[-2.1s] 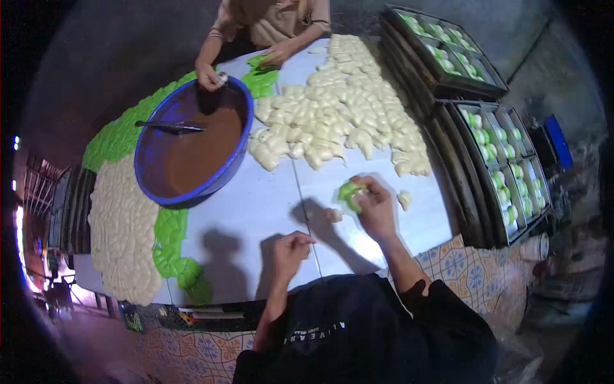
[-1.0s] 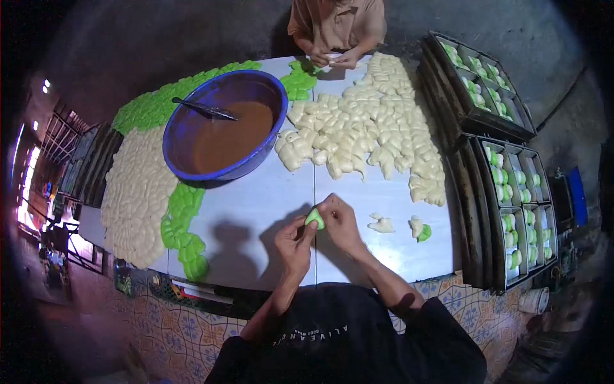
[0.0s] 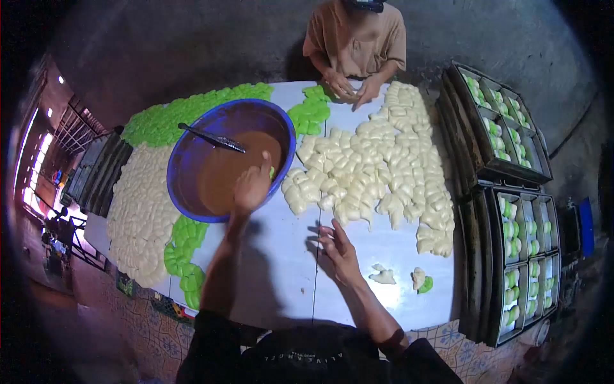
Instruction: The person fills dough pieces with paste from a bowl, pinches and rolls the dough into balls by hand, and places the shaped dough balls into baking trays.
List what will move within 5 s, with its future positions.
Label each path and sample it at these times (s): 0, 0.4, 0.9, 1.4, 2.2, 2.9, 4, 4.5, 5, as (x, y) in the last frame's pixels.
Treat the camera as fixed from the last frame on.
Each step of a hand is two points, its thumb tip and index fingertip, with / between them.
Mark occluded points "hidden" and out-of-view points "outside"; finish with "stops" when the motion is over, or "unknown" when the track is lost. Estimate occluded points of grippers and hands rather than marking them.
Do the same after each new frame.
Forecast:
green dough piece: (272, 173) (309, 252) (327, 289) (356, 263) (353, 266) stops
white dough piece: (382, 276) (382, 276) (382, 276) (382, 276) (348, 273) (333, 252) (323, 261) (323, 284) (360, 254)
left hand: (278, 165)/(265, 164) (290, 246)/(298, 238) (324, 276)/(321, 280) (318, 277)/(317, 267) (339, 287)/(339, 269) (254, 258)/(320, 243) (316, 265)/(318, 253) (324, 292)/(320, 279) (312, 283)/(312, 275)
right hand: (328, 240)/(333, 218) (313, 263)/(314, 249) (328, 282)/(326, 272) (355, 263)/(355, 251) (356, 280)/(356, 264) (329, 278)/(315, 245) (325, 268)/(323, 254) (326, 286)/(333, 263) (369, 259)/(368, 246)

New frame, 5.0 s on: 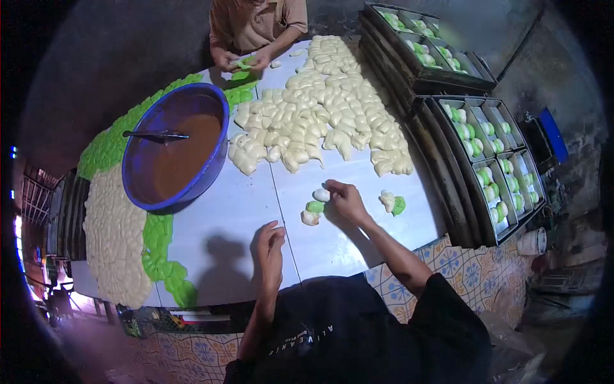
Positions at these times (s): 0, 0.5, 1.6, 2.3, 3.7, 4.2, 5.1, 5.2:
white dough piece: (387, 201) (387, 201) (387, 201) (387, 201) (192, 141) (266, 178) (309, 223) (314, 235)
green dough piece: (399, 204) (399, 204) (399, 204) (334, 225) (308, 214) stops
left hand: (281, 231)/(279, 223) (269, 224)/(264, 216) (403, 236)/(398, 232) (303, 225)/(305, 217) (170, 122)/(188, 130) (221, 145)/(255, 158) (306, 215)/(299, 205) (314, 232)/(303, 206)
right hand: (330, 192)/(324, 180) (309, 222)/(310, 210) (483, 159)/(481, 140) (338, 228)/(332, 215) (278, 183)/(277, 153) (275, 175)/(262, 173) (309, 213)/(308, 189) (316, 239)/(304, 215)

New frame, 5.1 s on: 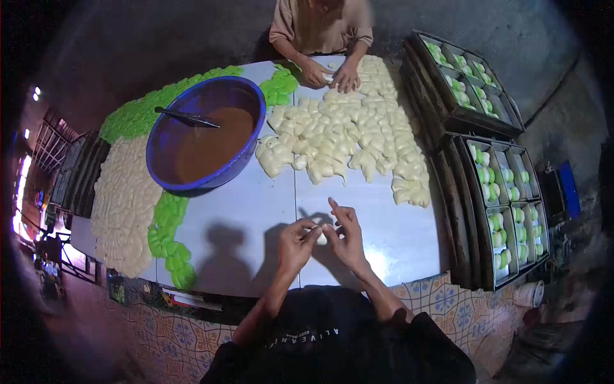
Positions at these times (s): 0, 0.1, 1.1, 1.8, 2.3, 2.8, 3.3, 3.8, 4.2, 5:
white dough piece: (321, 235) (323, 248) hidden hidden hidden hidden hidden (335, 246) stops
green dough piece: (323, 227) (323, 227) (302, 220) (237, 153) (292, 198) (313, 231) (332, 244) (339, 234) stops
white dough piece: hidden hidden hidden hidden hidden hidden hidden hidden (393, 204) (311, 221)
left hand: (322, 228)/(317, 217) (326, 246)/(321, 219) (298, 227)/(297, 217) (236, 121)/(243, 142) (272, 191)/(282, 188) (306, 225)/(312, 226) (325, 248)/(310, 211) (267, 241)/(268, 241) (284, 227)/(288, 228) (277, 213)/(308, 210)
right hand: (325, 227)/(328, 204) (326, 253)/(319, 227) (294, 217)/(285, 207) (315, 194)/(312, 164) (306, 201)/(300, 196) (310, 232)/(304, 222) (331, 248)/(328, 230) (369, 223)/(369, 214) (382, 204)/(389, 202) (296, 233)/(295, 206)

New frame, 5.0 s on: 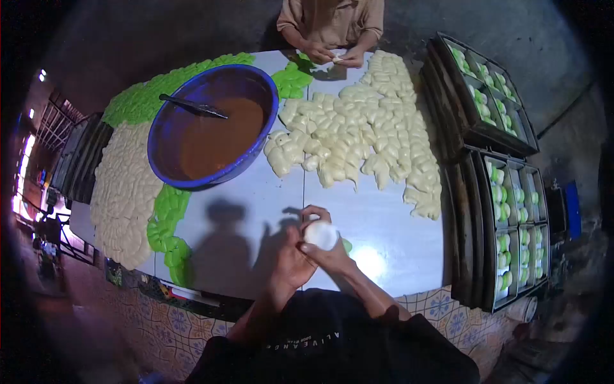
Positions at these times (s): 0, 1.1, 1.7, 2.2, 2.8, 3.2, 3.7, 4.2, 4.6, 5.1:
white dough piece: (342, 256) (342, 256) (342, 256) (342, 256) (347, 256) (532, 241) hidden hidden hidden hidden
green dough piece: (346, 246) (346, 246) (346, 246) (346, 246) (356, 254) (539, 234) hidden hidden hidden hidden
white dough piece: (321, 234) (304, 203) (331, 242) (349, 234) (477, 233) (542, 226) hidden hidden hidden hidden
green dough piece: hidden hidden hidden hidden hidden hidden hidden hidden (188, 281) (244, 258)
left hand: (285, 225)/(318, 220) (312, 211)/(305, 198) (332, 240)/(317, 218) (300, 238)/(301, 230) (327, 226)/(327, 222) (412, 276)/(422, 264) (423, 287)/(434, 270) (405, 275)/(408, 267) (193, 273)/(183, 271) (203, 260)/(185, 258)
right hand: (305, 248)/(305, 216) (314, 224)/(312, 209) (336, 237)/(338, 223) (352, 239)/(346, 224) (348, 258)/(352, 245) (537, 235)/(547, 214) (537, 210)/(548, 206) (452, 245)/(451, 236) (223, 258)/(216, 252) (247, 261)/(242, 251)

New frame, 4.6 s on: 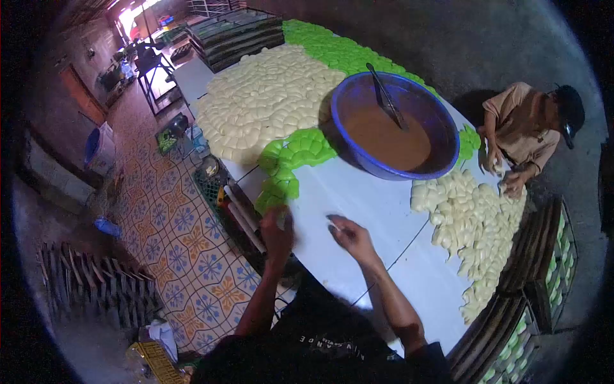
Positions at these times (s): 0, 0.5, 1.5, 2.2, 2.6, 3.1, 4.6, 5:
green dough piece: (280, 217) (368, 247) (430, 159) (431, 236) (424, 277) (415, 272) hidden hidden
left hand: (292, 216)/(283, 206) (295, 210)/(282, 194) (442, 135)/(433, 149) (438, 223)/(432, 226) (433, 270)/(428, 272) (419, 272)/(432, 245) (414, 248)/(424, 236) (424, 265)/(427, 253)
right hand: (335, 229)/(332, 219) (372, 251)/(374, 240) (447, 267)/(449, 232) (436, 250)/(438, 242) (432, 276)/(435, 268) (414, 276)/(421, 259) (420, 269)/(430, 253) (428, 265)/(433, 252)

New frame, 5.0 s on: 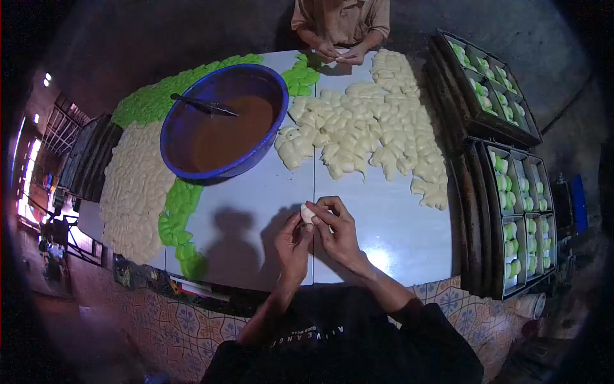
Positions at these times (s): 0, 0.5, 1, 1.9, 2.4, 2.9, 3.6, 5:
white dough piece: (307, 214) (321, 190) (261, 135) (327, 232) (327, 208) (328, 209) (328, 209) hidden
white dough piece: hidden hidden hidden hidden hidden hidden (272, 219) (301, 215)
left hand: (311, 221)/(307, 208) (248, 195)/(312, 177) (255, 100)/(251, 119) (323, 220)/(325, 221) (303, 220)/(288, 193) (307, 207)/(309, 200) (283, 232)/(283, 224) (301, 219)/(299, 209)
right hand: (315, 218)/(307, 205) (321, 200)/(305, 178) (321, 185)/(319, 166) (327, 227)/(325, 218) (328, 214)/(321, 201) (325, 147)/(326, 142) (269, 211)/(267, 205) (307, 210)/(302, 199)

